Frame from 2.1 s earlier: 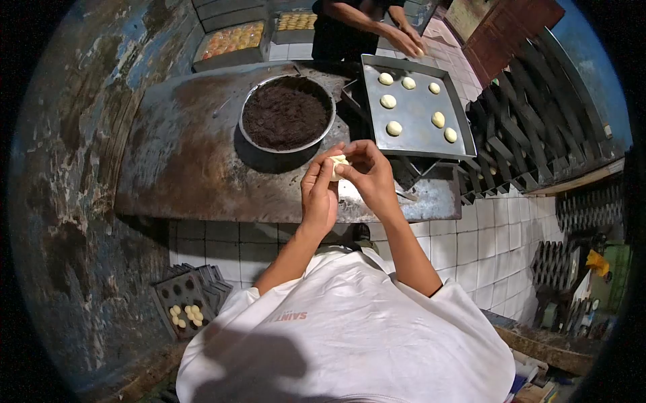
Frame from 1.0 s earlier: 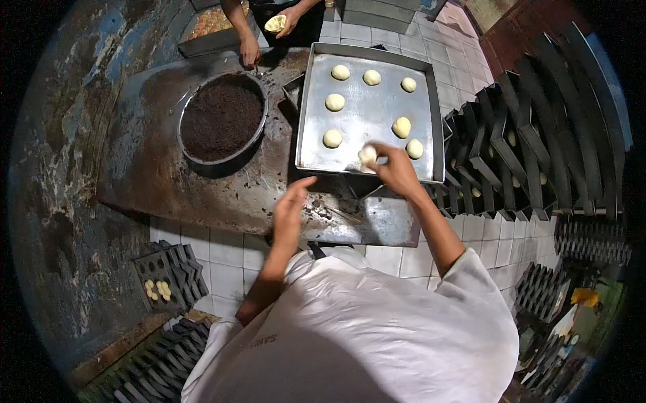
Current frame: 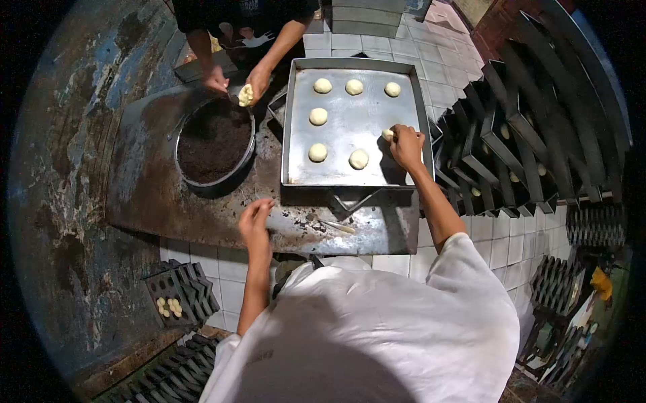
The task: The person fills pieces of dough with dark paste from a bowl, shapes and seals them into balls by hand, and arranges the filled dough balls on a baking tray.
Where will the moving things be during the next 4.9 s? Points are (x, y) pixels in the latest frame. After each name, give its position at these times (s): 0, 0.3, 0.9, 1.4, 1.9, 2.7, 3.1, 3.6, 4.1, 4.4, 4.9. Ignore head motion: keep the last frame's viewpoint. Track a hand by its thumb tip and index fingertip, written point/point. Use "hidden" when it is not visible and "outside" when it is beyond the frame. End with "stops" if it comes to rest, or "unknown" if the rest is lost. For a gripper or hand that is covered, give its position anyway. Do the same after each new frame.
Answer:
pale dough ball: (390, 135) (355, 174) (266, 219) (199, 218) (193, 203) (275, 228) (284, 237) (244, 235) (173, 260) (171, 261) (149, 275)
metal spoon: (338, 227) (338, 227) (275, 200) (222, 176) (210, 184) (312, 235) (344, 229) stops
left hand: (263, 203)/(267, 199) (349, 175)/(344, 163) (244, 207)/(261, 204) (182, 211)/(191, 208) (176, 198)/(184, 193) (251, 217)/(265, 212) (248, 226)/(278, 220) (247, 254)/(240, 228) (151, 269)/(151, 234) (154, 265)/(153, 232) (134, 288)/(135, 259)
right hand: (391, 139)/(393, 132) (363, 166)/(356, 167) (330, 224)/(332, 218) (220, 175)/(218, 169) (201, 182)/(205, 183) (315, 242)/(316, 245) (312, 224)/(307, 215) (253, 245)/(247, 228) (181, 261)/(178, 249) (174, 263)/(176, 252) (149, 271)/(153, 262)

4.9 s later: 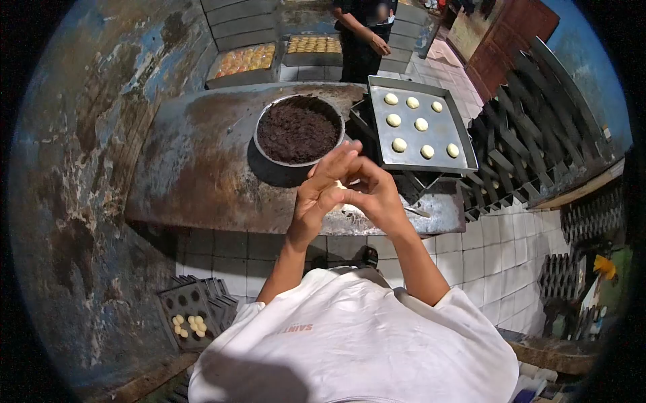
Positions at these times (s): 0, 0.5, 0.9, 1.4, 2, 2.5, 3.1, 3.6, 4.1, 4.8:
pale dough ball: (341, 189) (329, 181) (371, 170) (444, 156) (443, 126) (443, 128) (443, 128) hidden hidden hidden
pale dough ball: hidden hidden hidden hidden hidden hidden (420, 142) (445, 136) (456, 142) (452, 138)
pale dough ball: hidden hidden hidden hidden hidden hidden (451, 117) (451, 117) (459, 141) (459, 118)
left hand: (342, 192)/(353, 156) (317, 175)/(326, 166) (359, 154)/(366, 156) (441, 147)/(446, 154) (355, 198)/(349, 196) (339, 227)/(336, 225) (356, 183)/(353, 183) (412, 153)/(410, 151) (452, 154)/(447, 134) (438, 156)/(432, 147)
right hand: (342, 184)/(345, 178) (340, 190)/(338, 173) (376, 168)/(375, 157) (441, 155)/(435, 149) (442, 135)/(444, 125) (441, 115)/(446, 110) (432, 152)/(430, 147) (446, 143)/(447, 134) (471, 133)/(468, 131) (476, 103)/(472, 101)

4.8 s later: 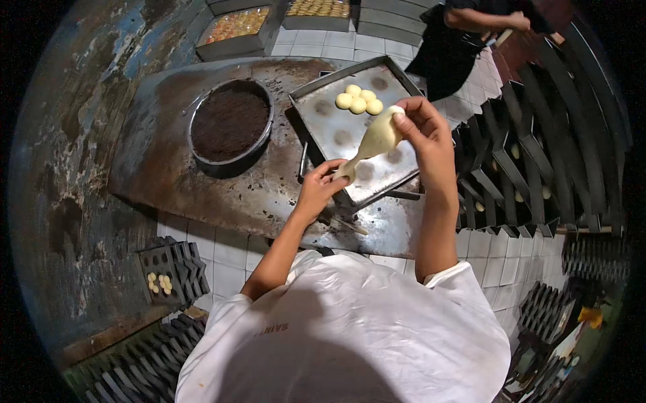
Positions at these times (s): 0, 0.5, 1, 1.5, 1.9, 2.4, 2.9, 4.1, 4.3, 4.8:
pale dough ball: (346, 171) (281, 175) (311, 177) (307, 206) (237, 202) (192, 190) (203, 173) (289, 205) (274, 194) (214, 186)
pale dough ball: (382, 133) (352, 124) stops
metal spoon: (348, 225) (348, 225) (348, 225) (348, 225) (348, 225) (291, 198) (224, 165) hidden hidden (348, 229)
left hand: (348, 182)/(348, 165) (291, 185)/(276, 161) (310, 180)/(302, 168) (293, 200)/(304, 195) (226, 189)/(234, 189) (180, 185)/(187, 183) (187, 166)/(195, 161) (260, 190)/(284, 188) (263, 204)/(264, 182) (197, 186)/(199, 172)
right hand: (396, 116)/(395, 111) (349, 123)/(355, 116) (320, 164)/(309, 169) (325, 183)/(302, 194) (343, 224)/(344, 218) (228, 150)/(228, 145) (213, 163)/(217, 162) (301, 189)/(284, 189) (270, 220)/(273, 183) (203, 214)/(204, 189)

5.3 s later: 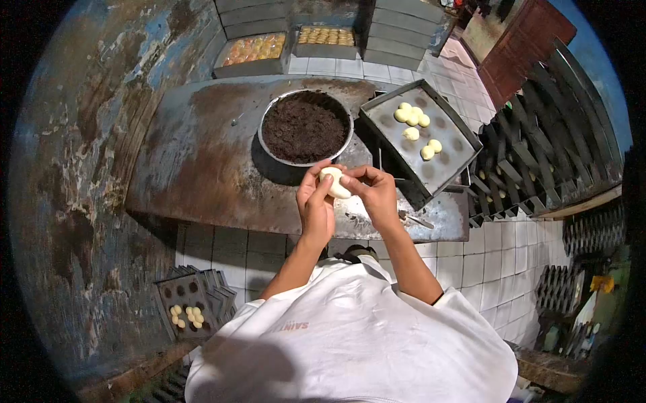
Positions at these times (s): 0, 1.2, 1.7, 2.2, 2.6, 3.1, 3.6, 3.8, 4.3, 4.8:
pale dough ball: (334, 182) (335, 190) (354, 192) (394, 195) (423, 217) (424, 170) stops
pale dough ball: (427, 152) (427, 152) (427, 152) (427, 152) (427, 152) (427, 152) (420, 156) (421, 156) (441, 157) (380, 197)
metal spoon: (417, 220) (417, 220) (417, 220) (417, 220) (417, 220) (417, 220) (417, 220) (417, 220) (417, 220) (377, 191)
left hand: (329, 175)/(331, 164) (326, 180)/(338, 168) (354, 179)/(363, 177) (408, 169)/(414, 179) (445, 185)/(448, 189) (382, 227)/(378, 222) (380, 228)/(379, 225) (387, 215)/(387, 212) (453, 154)/(448, 150) (372, 181)/(381, 178)
right hand: (345, 182)/(344, 175) (341, 191)/(343, 183) (368, 185)/(373, 176) (420, 189)/(418, 180) (444, 199)/(433, 197) (432, 153)/(432, 156) (420, 146)/(421, 153) (429, 153)/(430, 151) (464, 138)/(456, 145) (416, 213)/(416, 208)

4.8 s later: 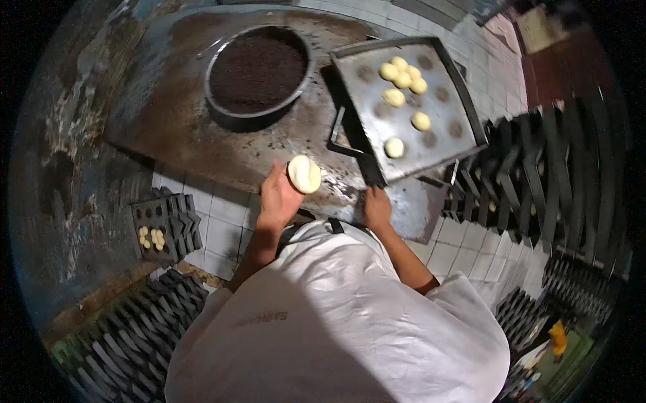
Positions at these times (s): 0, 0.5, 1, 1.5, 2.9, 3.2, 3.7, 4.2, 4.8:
pale dough ball: (304, 174) (216, 153) (214, 137) (296, 145) (268, 178) (220, 179) (186, 180) (193, 175) (205, 175)
metal spoon: (319, 161) (256, 111) (239, 111) (344, 199) (367, 207) stops
left hand: (281, 159)/(302, 155) (196, 141)/(207, 139) (193, 127)/(202, 124) (273, 126)/(291, 125) (264, 190)/(265, 161) (202, 183)/(212, 159) (182, 169)/(191, 150) (192, 164)/(210, 148) (209, 146)/(223, 148)
right hand: (365, 196)/(369, 191) (257, 106)/(256, 98) (241, 114)/(245, 114) (344, 195)/(348, 197) (278, 196)/(282, 174) (249, 198)/(234, 175) (203, 200)/(196, 177) (204, 189)/(200, 162) (209, 173)/(218, 159)

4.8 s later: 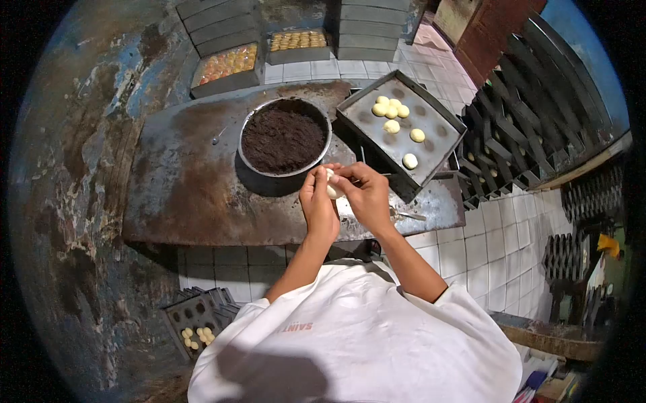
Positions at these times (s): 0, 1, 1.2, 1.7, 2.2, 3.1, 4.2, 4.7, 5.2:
pale dough ball: (332, 183) (449, 133) (439, 128) stops
pale dough ball: (417, 135) (417, 135) (417, 135) (417, 135) (417, 134) (427, 126) (379, 195) (317, 207) (266, 214)
left hand: (319, 169)/(331, 168) (396, 159)/(394, 157) (370, 174)/(367, 174) (359, 192)/(357, 191) (370, 172)/(369, 171) (374, 173)/(374, 174) (373, 186)/(381, 184) (305, 195)/(310, 194) (241, 210)/(254, 204)
right hand: (333, 183)/(335, 173) (451, 135)/(450, 124) (438, 143)/(439, 126) (428, 118)/(429, 107) (422, 133)/(422, 129) (444, 117)/(430, 113) (389, 175)/(376, 183) (403, 208)/(402, 199) (412, 211)/(410, 202)

